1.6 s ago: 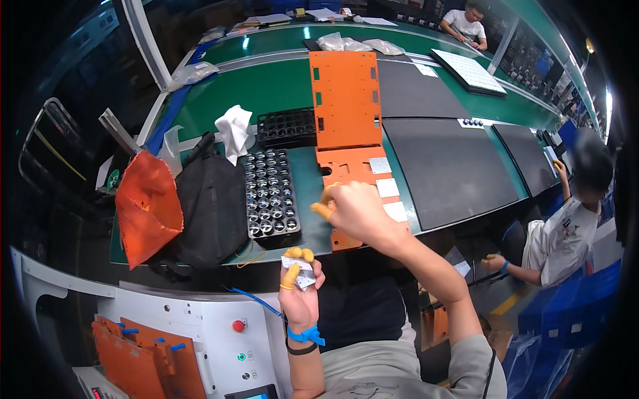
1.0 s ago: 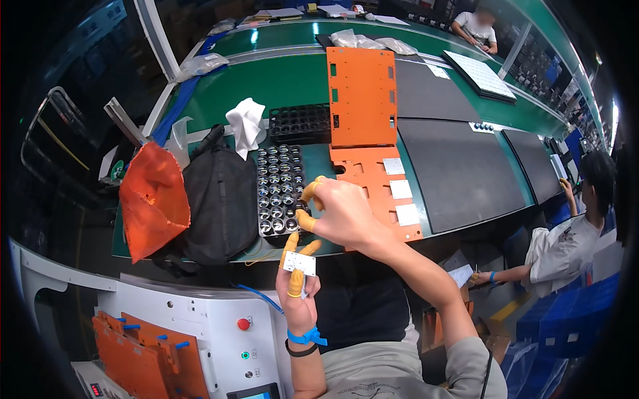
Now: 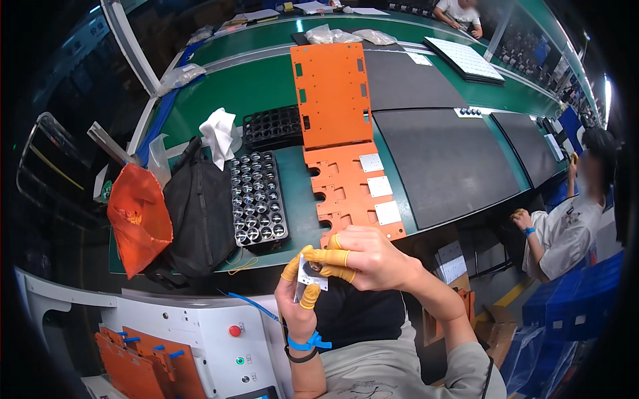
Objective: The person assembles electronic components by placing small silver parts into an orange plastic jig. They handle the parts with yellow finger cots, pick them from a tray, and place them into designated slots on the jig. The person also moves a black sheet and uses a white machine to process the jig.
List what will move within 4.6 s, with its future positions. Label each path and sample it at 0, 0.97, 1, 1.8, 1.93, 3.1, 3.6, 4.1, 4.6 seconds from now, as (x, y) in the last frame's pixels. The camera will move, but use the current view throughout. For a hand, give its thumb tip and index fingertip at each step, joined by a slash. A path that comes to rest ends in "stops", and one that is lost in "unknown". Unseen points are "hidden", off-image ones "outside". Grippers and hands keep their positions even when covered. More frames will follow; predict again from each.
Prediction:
small white square plate: (313, 271) (347, 253) (348, 251) (330, 226) stops
small white square plate: hidden hidden hidden hidden hidden hidden (298, 288) (296, 277) (307, 276)
small round black and silver lens: (316, 265) (339, 251) (340, 250) hidden hidden hidden hidden hidden hidden
small round black and silver lens: hidden hidden hidden hidden hidden hidden hidden (287, 245) (316, 275)
left hand: (314, 283)/(302, 251) (340, 255)/(330, 245) (339, 254)/(330, 246) (320, 232)/(312, 232) (321, 231)/(311, 233) (300, 275)/(294, 261) (306, 298)/(301, 265) (288, 293)/(283, 255) (332, 285)/(294, 257)
right hand: (333, 268)/(314, 253) (343, 265)/(334, 238) (343, 263)/(333, 236) (343, 256)/(344, 216) (342, 259)/(344, 216) (321, 223)/(327, 201) (269, 212)/(277, 197) (290, 259)/(288, 236) (326, 282)/(315, 263)

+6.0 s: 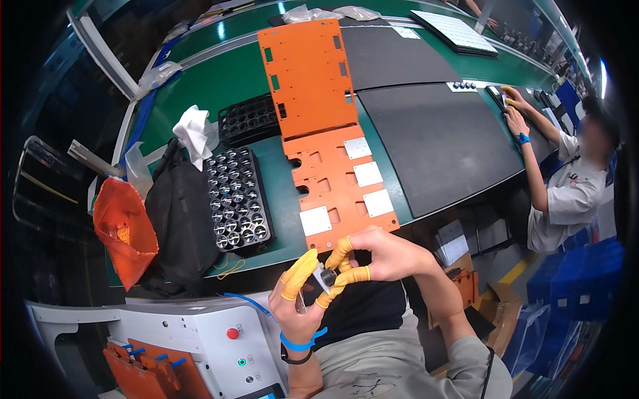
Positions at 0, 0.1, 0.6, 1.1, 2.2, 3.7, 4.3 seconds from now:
small white square plate: (321, 278) (325, 278) (329, 275) (329, 276) (343, 255) (297, 191) (301, 189)
small round black and silver lens: (329, 276) (332, 278) (336, 274) (336, 274) (343, 252) hidden hidden
left hand: (340, 284)/(311, 257) (344, 284)/(313, 258) (345, 282)/(320, 257) (347, 283)/(320, 258) (349, 264)/(330, 240) (288, 194)/(277, 198) (290, 193)/(278, 195)
right hand: (340, 284)/(334, 268) (343, 284)/(339, 269) (348, 282)/(346, 266) (347, 282)/(344, 266) (351, 259)/(345, 237) (345, 225)/(339, 210) (345, 224)/(339, 210)

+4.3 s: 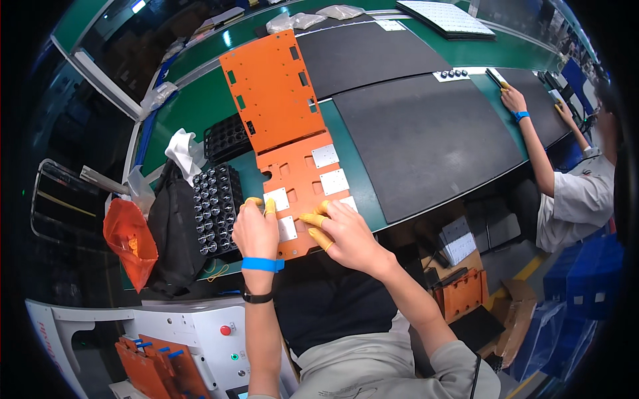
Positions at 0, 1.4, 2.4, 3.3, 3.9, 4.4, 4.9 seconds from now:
small white square plate: hidden (244, 308) (226, 290) (255, 282) (259, 269) (285, 252) (267, 209)
small round black and silver lens: hidden hidden (235, 284) (260, 279) (259, 266) (281, 247) hidden
left hand: (266, 204)/(257, 206) (227, 304)/(250, 290) (241, 317)/(210, 266) (285, 289)/(248, 261) (236, 272)/(266, 242) (285, 254)/(271, 236) (262, 211)/(255, 210)
right hand: (313, 232)/(307, 219) (228, 211)/(236, 202) (251, 294)/(227, 274) (273, 288)/(261, 272) (271, 277)/(256, 257) (289, 258)/(281, 238) (295, 226)/(293, 199)

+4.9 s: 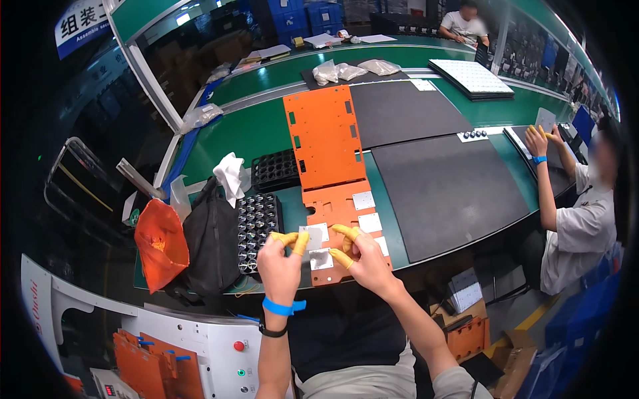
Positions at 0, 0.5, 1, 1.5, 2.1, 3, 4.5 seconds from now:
orange hinged jig: (334, 187) (334, 187) (334, 187) (334, 187) (334, 187) (335, 186) (349, 223)
small white square plate: (310, 237) (311, 208) (312, 208) (311, 209) (312, 208) (315, 209) hidden
left hand: (307, 238)/(299, 237) (307, 207)/(297, 213) (306, 208)/(297, 214) (305, 214)/(300, 219) (304, 216)/(302, 219) (309, 212)/(305, 217) (341, 282)/(317, 267)
right hand: (332, 255)/(334, 232) (335, 253)/(338, 241) (337, 253)/(336, 241) (336, 254)/(337, 244) (335, 254)/(334, 245) (349, 154)/(361, 137) (378, 244)/(390, 215)

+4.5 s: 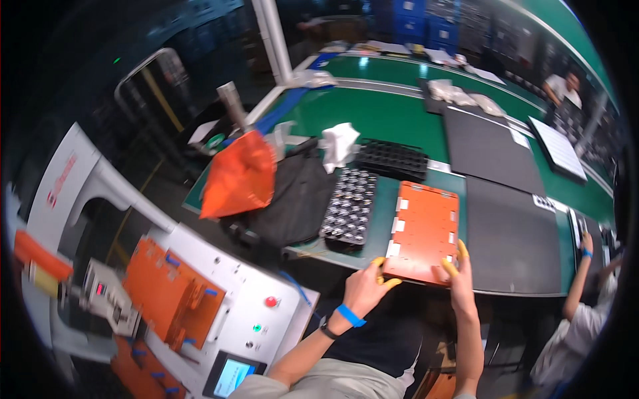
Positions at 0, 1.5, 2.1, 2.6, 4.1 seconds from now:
orange hinged jig: (423, 231) (144, 386) (140, 374) (134, 373) (134, 373)
left hand: (398, 281)/(382, 258) outside (160, 393)/outside outside (228, 396)/outside
right hand: (444, 259)/(461, 239) (147, 394)/(144, 381) (142, 364)/(136, 350) (183, 315)/(172, 295) (172, 303)/(179, 310)

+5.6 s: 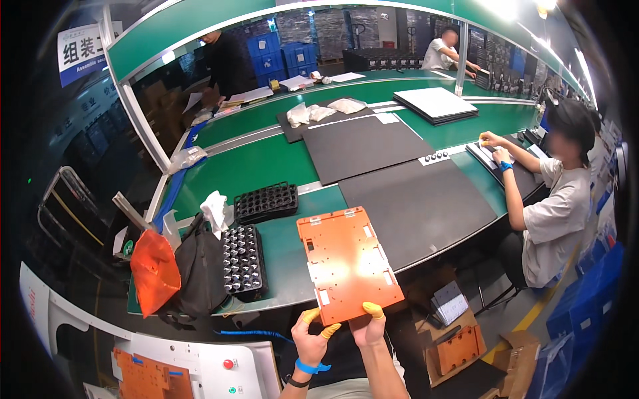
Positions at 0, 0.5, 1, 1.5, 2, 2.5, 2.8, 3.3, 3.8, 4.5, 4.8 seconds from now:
orange hinged jig: (347, 263) (322, 261) (323, 253) (320, 253) (315, 247) (317, 220) stops
white square plate with lens: hidden hidden hidden hidden (342, 228) (342, 228) (342, 228) (343, 228) (342, 226) (398, 202) (389, 220)
white square plate with lens: hidden hidden hidden hidden (345, 245) (345, 245) (345, 245) (345, 245) (348, 244) (386, 227) (400, 219)
left hand: (343, 323)/(324, 312) (311, 310)/(293, 302) (317, 308)/(300, 296) stops
right hand: (365, 306)/(356, 287) (331, 296)/(320, 291) (340, 307)/(341, 290) (340, 292)/(337, 266) (330, 211)/(338, 175) (332, 181)/(335, 178) (335, 186)/(337, 184) (350, 215)/(363, 218) (352, 223)/(360, 229) (402, 207)/(411, 207) (392, 230)/(401, 226)

